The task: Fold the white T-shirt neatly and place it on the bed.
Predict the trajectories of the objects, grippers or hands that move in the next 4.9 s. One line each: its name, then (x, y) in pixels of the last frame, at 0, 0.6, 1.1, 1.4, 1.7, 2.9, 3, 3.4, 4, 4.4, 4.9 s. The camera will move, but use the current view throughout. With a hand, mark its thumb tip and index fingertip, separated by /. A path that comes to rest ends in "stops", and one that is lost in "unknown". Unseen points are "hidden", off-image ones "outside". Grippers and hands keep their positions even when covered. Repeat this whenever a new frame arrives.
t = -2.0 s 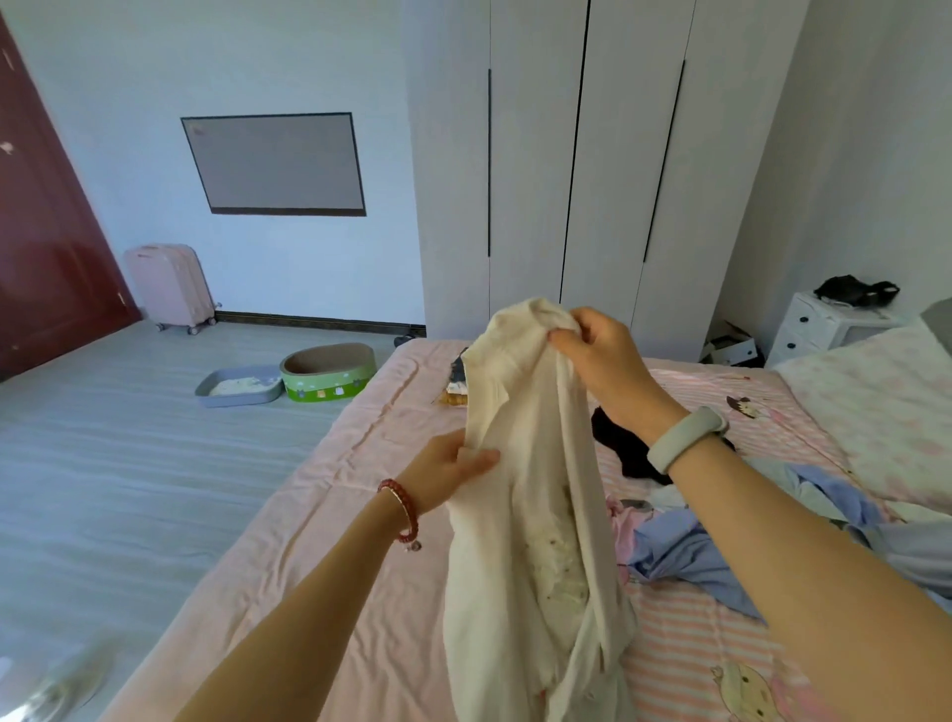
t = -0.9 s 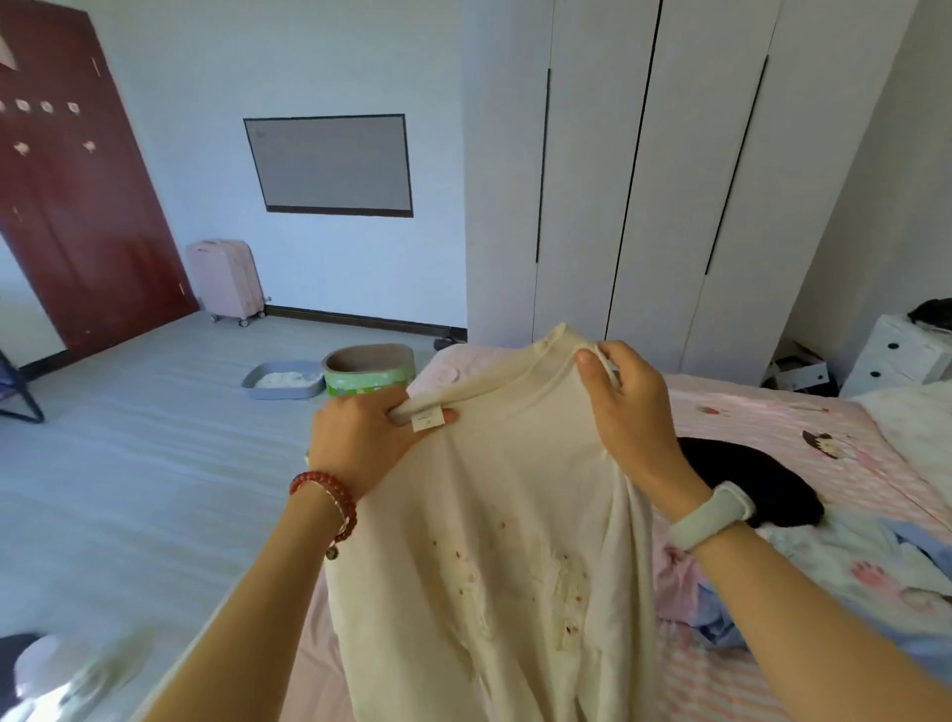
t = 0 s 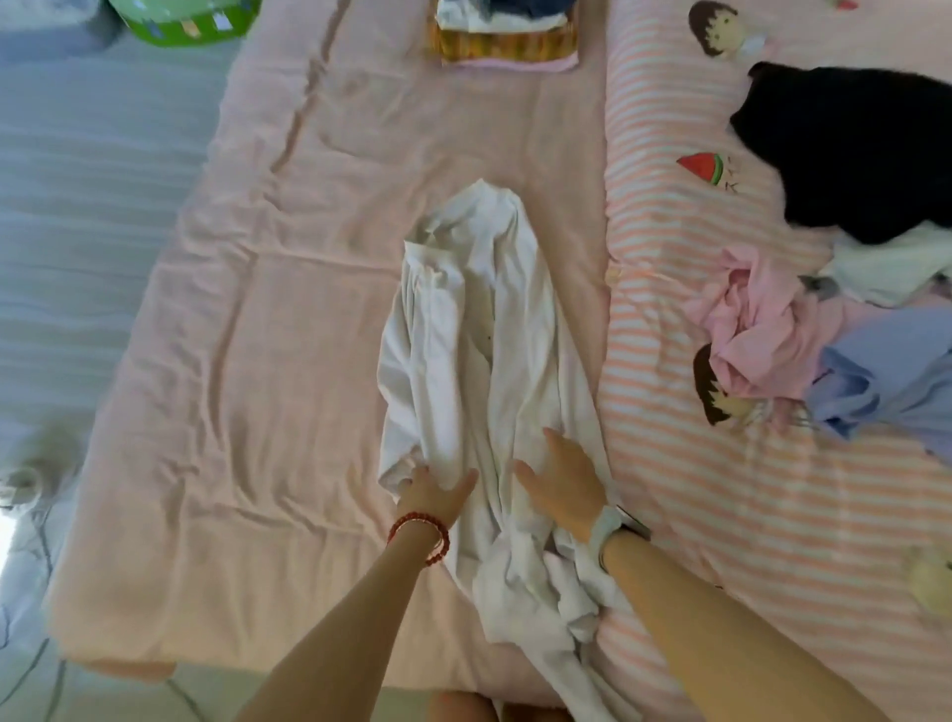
white long-sleeved T-shirt: (491, 424) (512, 415) (514, 410) (519, 413) (528, 443) (473, 421) (473, 421) (447, 425) hidden outside (398, 321)
left hand: (468, 469)/(425, 467) (323, 412)/(288, 392) (488, 523)/(428, 545) (430, 518)/(441, 536) (230, 525)/(242, 511) (441, 598)/(424, 599) (419, 558)/(420, 570) (303, 473)/(296, 472) unknown
right hand: (516, 456)/(545, 426) (728, 378)/(717, 388) (583, 505)/(606, 487) (637, 489)/(629, 462) (745, 480)/(729, 473) (508, 621)/(532, 615) (515, 649)/(528, 636) (595, 541)/(592, 557) unknown

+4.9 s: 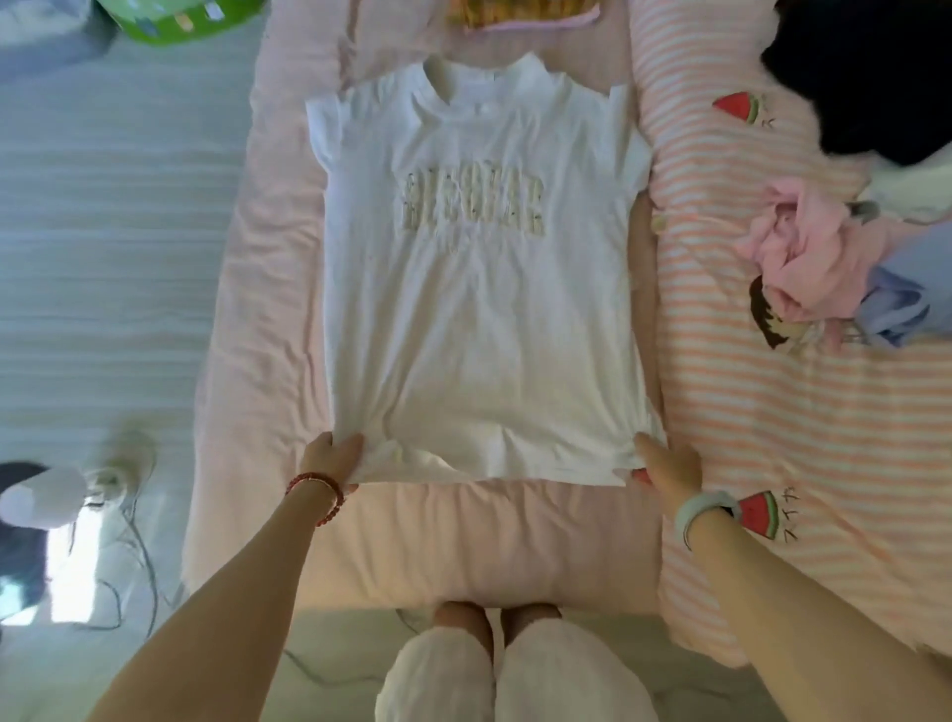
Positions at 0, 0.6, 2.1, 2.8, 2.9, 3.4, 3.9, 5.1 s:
white long-sleeved T-shirt: (479, 283) (483, 314) (477, 318) (477, 284) (500, 258) (563, 235) (582, 213) (463, 315)
left hand: (363, 438)/(357, 449) (331, 526)/(310, 480) (526, 331)/(523, 280) (603, 249)/(585, 227) (670, 214)/(659, 186) (768, 186)/(755, 184) (749, 163)/(748, 155) (422, 307)/(418, 295)
right hand: (638, 442)/(639, 447) (698, 496)/(712, 505) (648, 298)/(641, 307) (871, 163)/(855, 163) outside/(943, 130) outside outside (571, 309)/(562, 310)

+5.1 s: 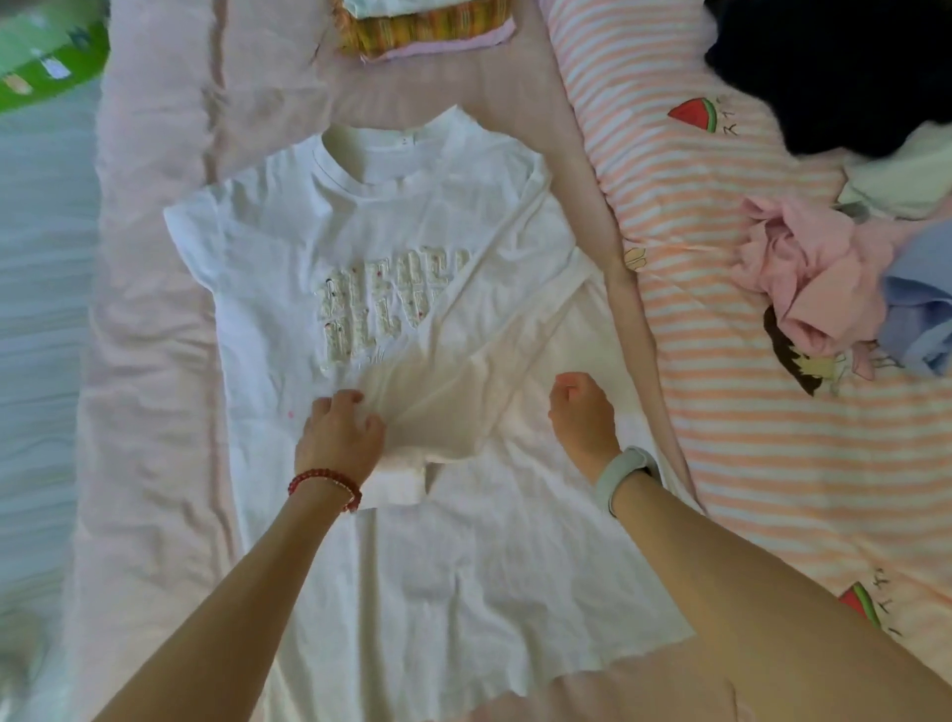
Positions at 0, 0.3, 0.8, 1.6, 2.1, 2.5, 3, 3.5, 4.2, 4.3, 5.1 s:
white long-sleeved T-shirt: (424, 409) (437, 396) (432, 396) (435, 404) (431, 398) (418, 359) (436, 352) (415, 344) (407, 373) (376, 377) (442, 421)
left hand: (368, 415)/(360, 397) (432, 328)/(410, 318) (421, 282)/(418, 292) (341, 422)/(332, 423) (212, 406)/(225, 401) (190, 276)/(208, 281) (267, 270)/(260, 275) (75, 268)/(85, 257) (72, 350)/(72, 363) (150, 378)/(143, 364) (280, 378)/(257, 349)
right hand: (561, 383)/(548, 382) (560, 321)/(544, 341) (581, 322)/(566, 318) (428, 479)/(414, 463) (324, 415)/(340, 348) (331, 394)/(339, 355) (336, 395)/(340, 357) (353, 405)/(342, 356) (364, 369)/(357, 354) (356, 353)/(336, 352) (525, 372)/(513, 385)

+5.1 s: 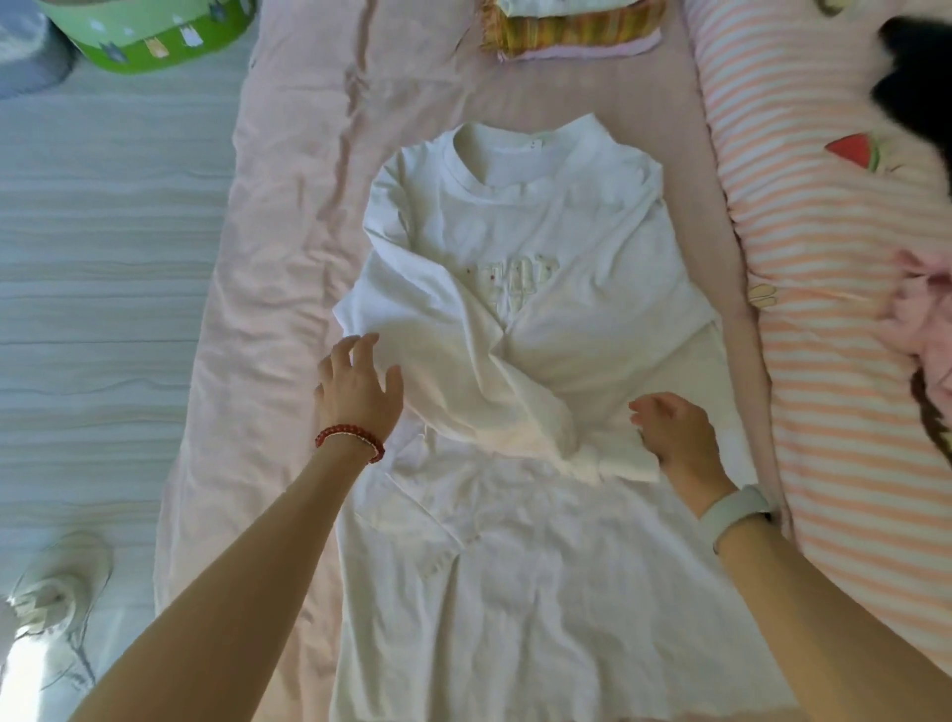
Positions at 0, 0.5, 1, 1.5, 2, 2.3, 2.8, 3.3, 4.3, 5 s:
white long-sleeved T-shirt: (535, 432) (528, 413) (547, 381) (536, 386) (537, 400) (533, 389) (533, 389) (524, 337) (561, 501) (558, 507)
left hand: (392, 364)/(371, 332) (412, 282)/(421, 235) (454, 164)/(429, 184) (462, 293)/(453, 247) (366, 309)/(407, 282) (459, 307)/(464, 272) (463, 234)/(456, 196) (431, 152)/(395, 120) (381, 488)/(425, 476) (509, 419)/(496, 368)
right hand: (641, 399)/(625, 409) (594, 414)/(590, 412) (649, 360)/(660, 400) (687, 327)/(690, 340) (717, 354)/(713, 365) (636, 371)/(624, 348) (627, 281)/(618, 263) (614, 162)/(636, 143) (750, 493)/(724, 474) (652, 531)/(672, 501)

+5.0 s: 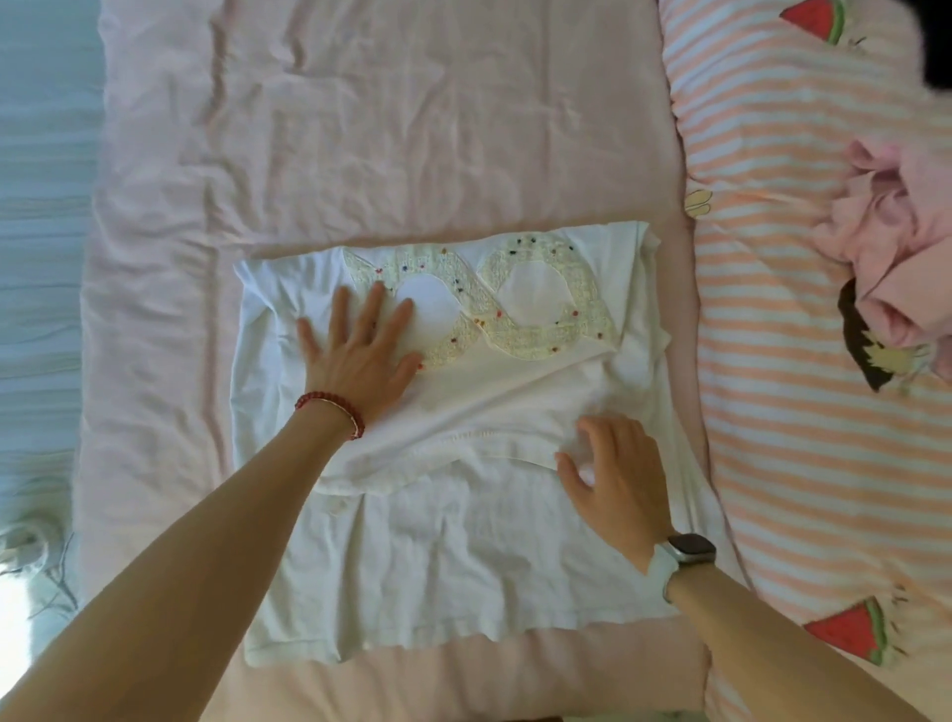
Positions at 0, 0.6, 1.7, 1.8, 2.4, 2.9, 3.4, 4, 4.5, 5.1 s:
white long-sleeved T-shirt: (469, 439) (463, 448) (461, 392) (458, 363) (473, 439) (476, 439) (474, 442) (461, 440) (453, 467) (343, 476)
left hand: (417, 352)/(404, 297) (411, 348)/(401, 294) (304, 209)/(282, 213) (273, 155)/(248, 154) (311, 553)/(327, 515) (251, 429)/(245, 463) (221, 395)/(220, 399) (472, 485)/(457, 421) (462, 464)/(464, 427) (280, 445)/(281, 465)
right hand: (563, 459)/(583, 429) (585, 474)/(587, 474) (579, 204)/(603, 190) (598, 156)/(629, 140) (656, 547)/(638, 507) (500, 460)/(501, 402) (586, 451)/(592, 406) (625, 400)/(681, 373) (577, 432)/(595, 370) (427, 467)/(402, 432)

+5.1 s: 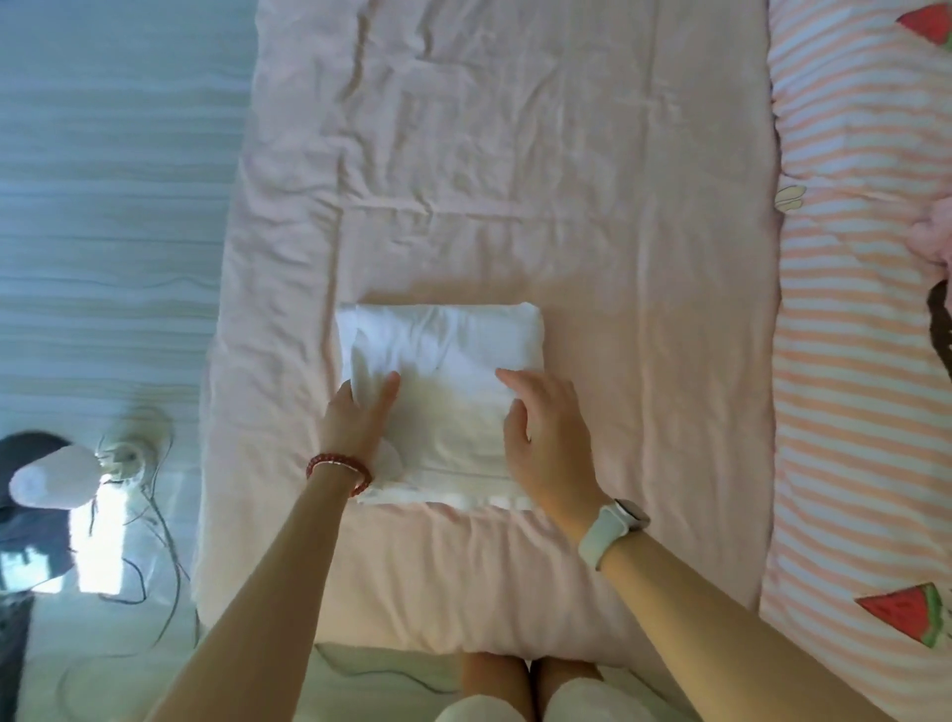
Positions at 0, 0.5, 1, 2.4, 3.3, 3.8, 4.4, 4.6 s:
white long-sleeved T-shirt: (443, 405) (434, 393) (434, 393) outside outside outside outside outside
left hand: (390, 375)/(387, 394) (310, 367)/(298, 332) (445, 345)/(440, 303) outside outside outside outside outside
right hand: (522, 401)/(501, 370) (476, 415)/(471, 371) (483, 366)/(483, 326) outside/(3, 648) outside outside outside outside

